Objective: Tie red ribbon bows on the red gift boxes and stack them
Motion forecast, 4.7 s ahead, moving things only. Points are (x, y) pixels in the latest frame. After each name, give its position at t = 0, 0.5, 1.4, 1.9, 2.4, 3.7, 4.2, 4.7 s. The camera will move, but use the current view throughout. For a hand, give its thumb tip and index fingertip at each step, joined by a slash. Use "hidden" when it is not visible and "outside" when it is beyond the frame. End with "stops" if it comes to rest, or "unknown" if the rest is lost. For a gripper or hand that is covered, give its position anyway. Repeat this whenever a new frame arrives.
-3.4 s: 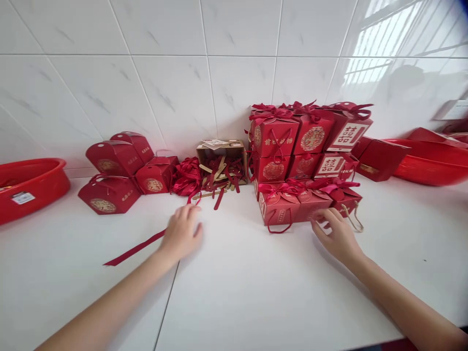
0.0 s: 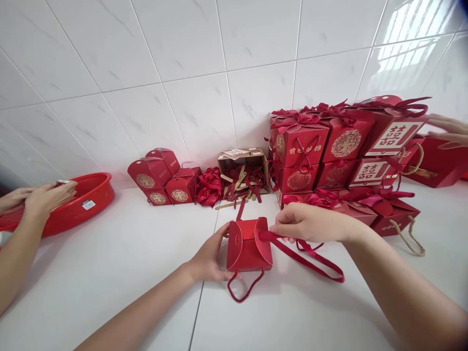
red gift box with red rope handle: (249, 247) (249, 249) (245, 248) (272, 250) (283, 256) (265, 255) (266, 249) (277, 253)
red satin ribbon: (325, 268) (323, 265) (313, 260) (295, 253) hidden (348, 292) (317, 265) (307, 270)
left hand: (239, 280)/(237, 223) (239, 284)/(238, 223) (239, 285)/(242, 228) (236, 252)/(239, 225) (270, 240)/(292, 239) (265, 226)/(268, 233) (256, 228)/(252, 223) (256, 219)/(260, 219)
right hand: (273, 231)/(298, 231) (275, 236)/(253, 221) (270, 233)/(269, 238) (287, 210)/(287, 214) unknown

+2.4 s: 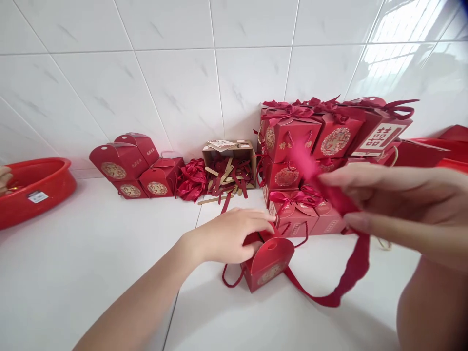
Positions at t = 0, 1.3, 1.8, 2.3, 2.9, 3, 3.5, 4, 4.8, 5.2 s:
red gift box with red rope handle: (266, 260) (247, 260) (249, 254) (260, 256) (257, 267) (259, 270) (262, 263) (267, 281) (270, 302) (267, 303)
red satin ribbon: hidden (333, 301) (305, 278) (292, 278) (282, 278) (284, 280) (238, 230) (284, 264) (284, 271) (279, 261)
left hand: (253, 241)/(277, 241) (249, 226)/(252, 235) (239, 230)/(235, 223) (240, 219)/(244, 218) (244, 226)/(250, 217) (244, 225)/(250, 223) (210, 222)/(203, 222) (258, 255)/(248, 258) (241, 263)/(216, 275) (224, 263)/(211, 273)

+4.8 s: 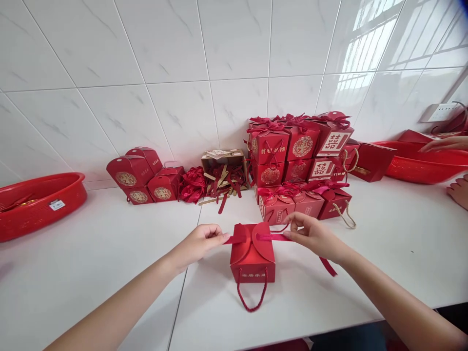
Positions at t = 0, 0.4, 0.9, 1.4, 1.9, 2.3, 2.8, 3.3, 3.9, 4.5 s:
red satin ribbon: (263, 237) (263, 236) (260, 234) (255, 233) (252, 237) (252, 237) (249, 237) (246, 198) (247, 197) (253, 239)
left hand: (233, 232)/(216, 244) (221, 239)/(212, 248) (220, 253)/(219, 228) (178, 195)/(185, 190) (212, 162)/(224, 166) (225, 160)/(240, 171) (234, 166)/(245, 185) (243, 201)/(242, 217) (235, 218)/(239, 211) (202, 249)/(203, 254)
right hand: (283, 230)/(286, 227) (288, 233)/(292, 234) (283, 240)/(273, 239) (310, 201)/(304, 197) (283, 165)/(285, 173) (281, 150)/(279, 159) (265, 161)/(266, 165) (259, 191)/(249, 197) (279, 201)/(270, 205) (303, 231)/(302, 232)

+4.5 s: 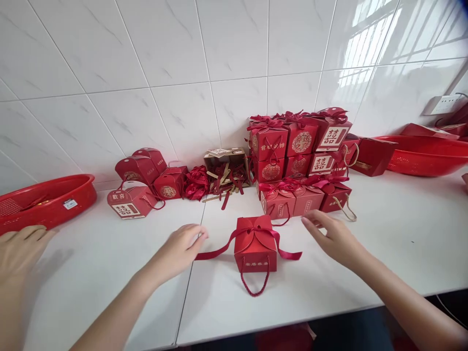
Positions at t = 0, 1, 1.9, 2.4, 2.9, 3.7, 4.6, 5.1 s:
red gift box with red rope handle: (255, 245) (262, 248) (269, 255) (265, 264) (261, 260) (260, 260) (278, 221) (273, 176)
red satin ribbon: (254, 230) (260, 236) (265, 233) (264, 242) (260, 242) (256, 247) (272, 208) (271, 162)
left hand: (207, 240)/(208, 245) (232, 239)/(232, 242) (249, 237)/(264, 232) (258, 243)/(266, 252) (242, 239)/(245, 244) (236, 241)/(231, 245) (246, 249)/(242, 222) (225, 239)/(217, 216)
right hand: (302, 221)/(302, 223) (288, 238)/(302, 246) (258, 233)/(264, 244) (271, 251)/(278, 251) (283, 245)/(290, 245) (289, 248)/(291, 254) (272, 240)/(275, 212) (262, 187)/(276, 158)

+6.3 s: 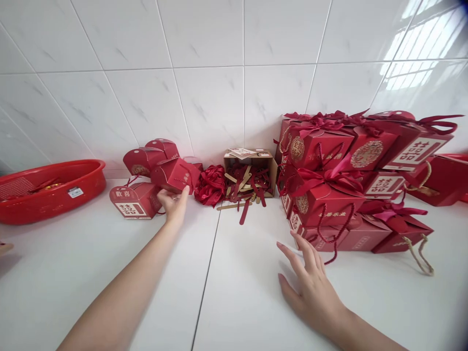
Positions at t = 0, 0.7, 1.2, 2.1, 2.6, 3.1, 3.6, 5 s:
red gift box with gold emblem and red handle: (176, 175) (285, 251) (301, 263) (301, 263) (301, 263) (295, 258) (291, 263) (292, 267)
red satin ribbon: hidden (205, 200) (299, 348) outside outside (428, 346) (375, 305) (360, 285)
left hand: (189, 187)/(174, 184) (212, 203)/(208, 197) outside outside unknown
right hand: (286, 273)/(278, 248) (317, 268)/(303, 241) (354, 349)/outside outside outside unknown

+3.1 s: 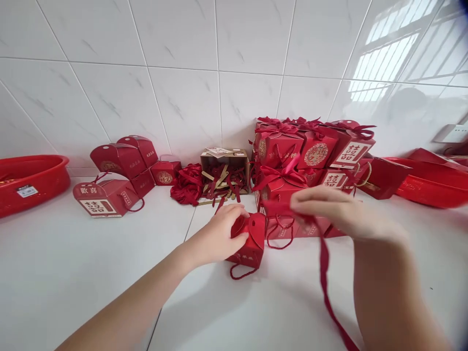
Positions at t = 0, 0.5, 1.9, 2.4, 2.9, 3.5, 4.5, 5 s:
red gift box with gold emblem and red handle: (248, 241) (246, 246) (243, 248) (246, 248) (251, 256) (248, 256) (261, 286) (264, 281)
red satin ribbon: (318, 288) (298, 269) (273, 247) (269, 265) (269, 273) (264, 241) (265, 266) (266, 261)
left hand: (246, 232)/(252, 221) (243, 240)/(250, 228) (238, 236)/(238, 229) (229, 220)/(234, 216) (230, 232)/(238, 227) (192, 231)/(186, 234) (238, 276)/(221, 287) (215, 268)/(207, 264)

